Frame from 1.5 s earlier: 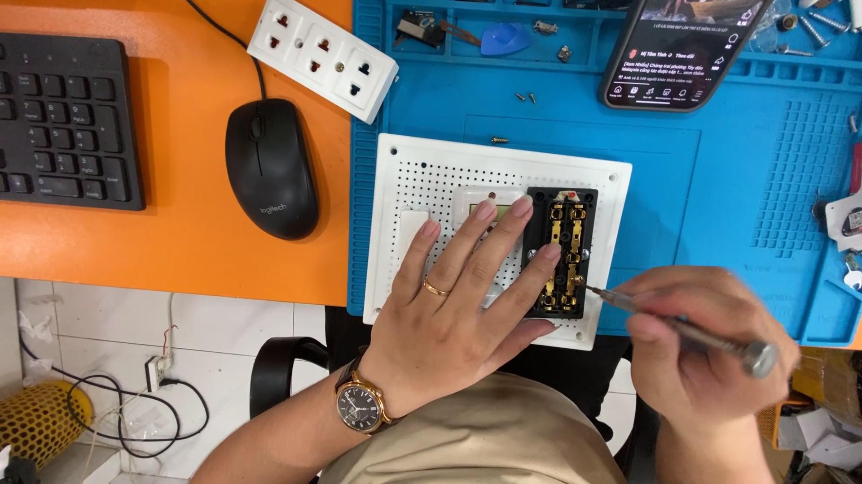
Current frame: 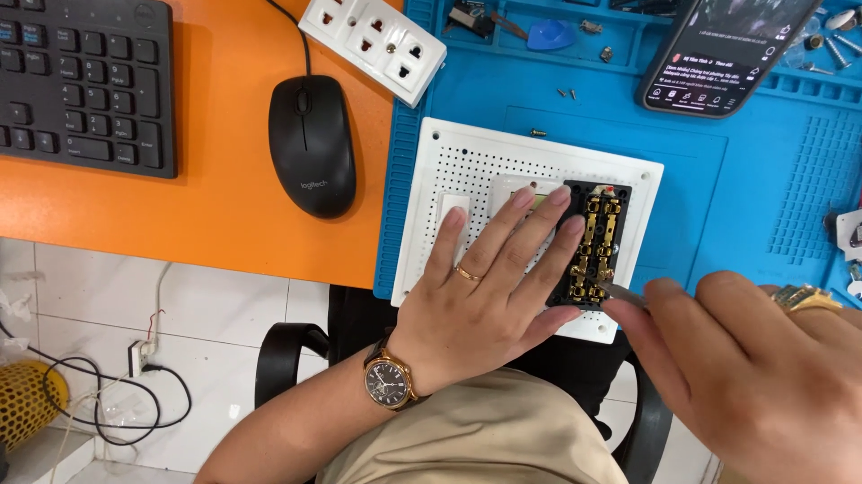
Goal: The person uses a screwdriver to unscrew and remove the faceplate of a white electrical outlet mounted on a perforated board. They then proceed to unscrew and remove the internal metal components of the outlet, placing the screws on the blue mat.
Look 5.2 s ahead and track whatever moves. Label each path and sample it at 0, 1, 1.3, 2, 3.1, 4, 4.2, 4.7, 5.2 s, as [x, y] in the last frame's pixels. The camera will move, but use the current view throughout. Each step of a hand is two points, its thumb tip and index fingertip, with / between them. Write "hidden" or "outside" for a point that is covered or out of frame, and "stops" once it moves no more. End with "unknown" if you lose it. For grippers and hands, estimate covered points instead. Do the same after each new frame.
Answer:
metal precision screwdriver: [628, 296] [610, 289] hidden hidden hidden [615, 292] [610, 289] [645, 315] [666, 317]
left hand: [590, 309]/[579, 219] [588, 306]/[590, 236] [588, 310]/[587, 234] [592, 303]/[582, 233] [581, 304]/[576, 237] [571, 293]/[583, 264] [574, 279]/[588, 280] [580, 277]/[584, 270] [585, 268]/[586, 276]
right hand: [613, 323]/[664, 297] [643, 326]/[633, 287] [673, 294]/[679, 301] [657, 257]/[687, 298] [653, 285]/[659, 276] [621, 322]/[659, 311] [642, 321]/[646, 308] [635, 349]/[610, 305] [633, 376]/[622, 307]

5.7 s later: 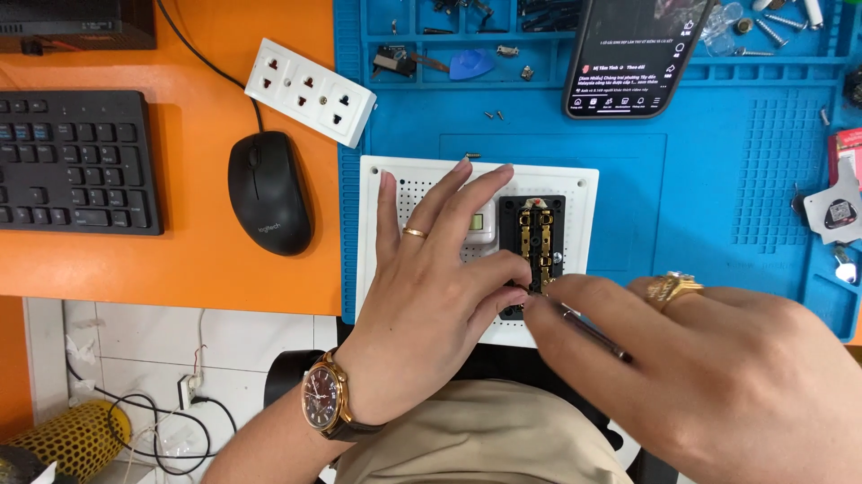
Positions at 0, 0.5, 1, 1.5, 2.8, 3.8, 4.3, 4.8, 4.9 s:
metal precision screwdriver: [587, 329] [705, 291] [725, 248] [711, 243] [713, 240] [733, 239] [734, 227] [740, 226] [732, 227]
left hand: [525, 288]/[522, 287] [532, 285]/[505, 288] [511, 234]/[481, 241] [461, 97]/[429, 102] [463, 255]/[449, 211] [491, 387]/[483, 322] [497, 369]/[486, 307] [497, 351]/[482, 296] [498, 350]/[482, 296]
right hand: [574, 380]/[542, 318] [744, 321]/[725, 291] [730, 242]/[730, 234] [718, 229]/[715, 228] [709, 226]/[738, 223] [737, 232]/[725, 231] [738, 220]/[730, 215] stops

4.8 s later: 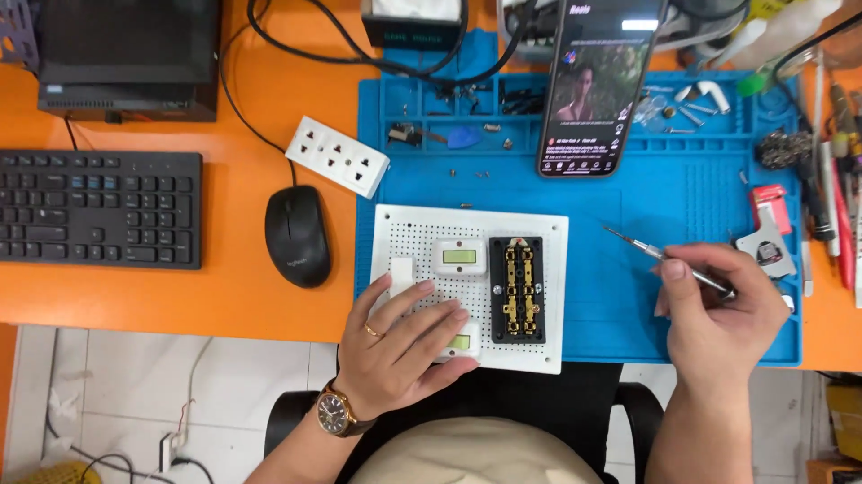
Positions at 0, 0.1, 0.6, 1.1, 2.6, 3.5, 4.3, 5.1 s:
metal precision screwdriver: [668, 259] [662, 261] [661, 258] [656, 259] [613, 333] [593, 340] [544, 310] [575, 302]
left hand: [478, 364]/[464, 316] [478, 363]/[464, 316] [478, 359]/[463, 314] [478, 358]/[461, 313] [511, 335]/[501, 292] [502, 328]/[510, 290] [504, 340]/[515, 294] [484, 329]/[506, 309]
right hand: [667, 253]/[669, 250] [662, 253]/[665, 251] [660, 251]/[663, 250] [654, 253]/[660, 249] [590, 327]/[593, 320] [567, 327]/[592, 300] [565, 332]/[601, 342] [578, 310]/[627, 320]

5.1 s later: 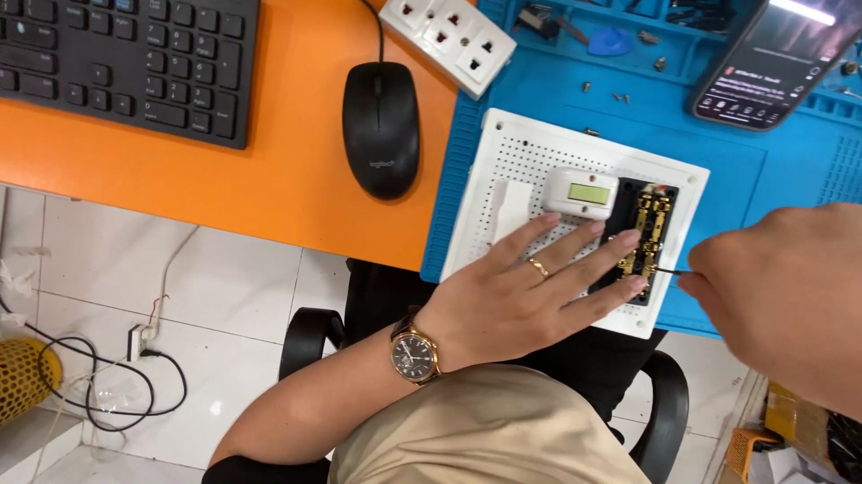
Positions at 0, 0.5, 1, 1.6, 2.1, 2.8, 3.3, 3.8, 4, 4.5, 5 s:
metal precision screwdriver: [676, 273] [689, 274] [680, 278] [661, 274] [653, 278] [660, 283] [659, 285] [747, 295] [743, 290] [686, 278] [664, 283]
left hand: [597, 289]/[640, 272] [590, 286]/[637, 267] [588, 294]/[633, 272] [584, 298]/[628, 278] [582, 294]/[631, 277] [579, 302]/[625, 282] [592, 300]/[632, 285] [607, 298]/[650, 281] [611, 288]/[652, 272] [616, 286]/[662, 269] [602, 294]/[639, 275]
right hand: [681, 283]/[736, 302] [713, 285]/[754, 281] [692, 307]/[704, 292] [763, 276]/[753, 320] [733, 307]/[727, 326] [674, 291]/[744, 341] [747, 288]/[746, 326] [824, 291]/[797, 281] outside/[827, 325] [845, 322]/[861, 335] [757, 387]/[797, 369]

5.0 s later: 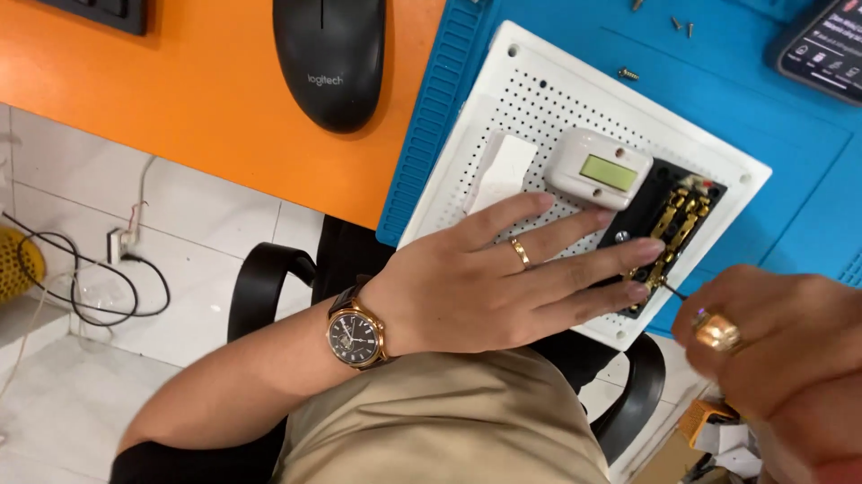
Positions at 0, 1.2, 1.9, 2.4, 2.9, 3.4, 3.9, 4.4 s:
metal precision screwdriver: [676, 293] [672, 284] [666, 290] [776, 376] [693, 314] [723, 326] [722, 338] [728, 342]
white perforated board with switches and outlet: [579, 188] [579, 188] [579, 188] [579, 188] [579, 188] [571, 210] [583, 207] [622, 246]
left hand: [593, 290]/[646, 275] [600, 300]/[657, 275] [591, 309]/[646, 276] [686, 320]/[774, 307] [391, 280]/[361, 212] [446, 360]/[414, 221] [618, 410]/[601, 380] [700, 435]/[651, 399]
right hand: [771, 467]/[822, 435] [775, 399]/[822, 393] [823, 408]/[787, 411] [860, 463]/[742, 390] [701, 333]/[766, 386] [727, 334]/[718, 343] [753, 339]/[706, 374] [739, 359]/[736, 394]

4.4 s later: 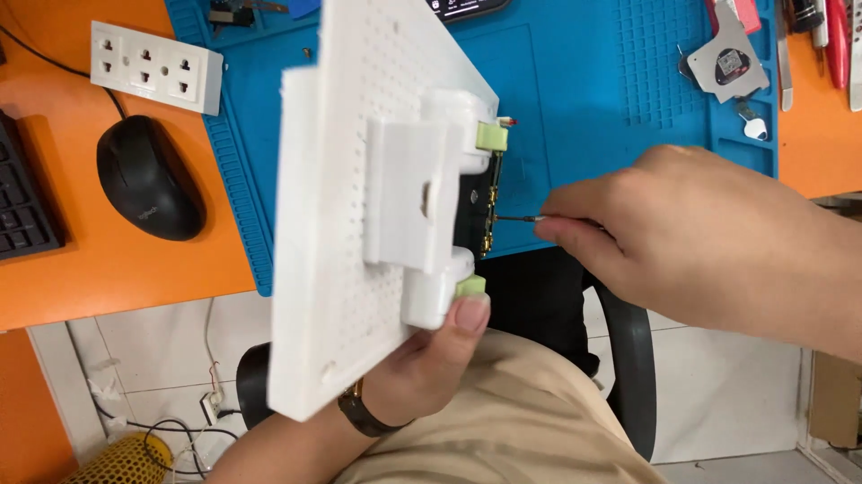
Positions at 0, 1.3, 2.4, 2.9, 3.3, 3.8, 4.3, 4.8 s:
metal precision screwdriver: [539, 218] [545, 232] [504, 229] [501, 253] [463, 249] [460, 256] [464, 242] [472, 214]
white perforated board with switches and outlet: [397, 195] [331, 197] [367, 209] [360, 209] stops
left hand: [480, 300]/[443, 293] [348, 307]/[308, 237] [381, 309]/[399, 303] [356, 386]/[337, 345] [407, 296]/[346, 233] [417, 267]/[367, 212] [391, 271]/[362, 196] [432, 288]/[359, 187]
right hand: [546, 226]/[581, 256] [568, 246]/[540, 229] [496, 231]/[514, 217] [470, 254]/[487, 232] [447, 273]/[448, 223] [505, 277]/[467, 264] [321, 298]/[323, 307] [468, 225]/[492, 234]

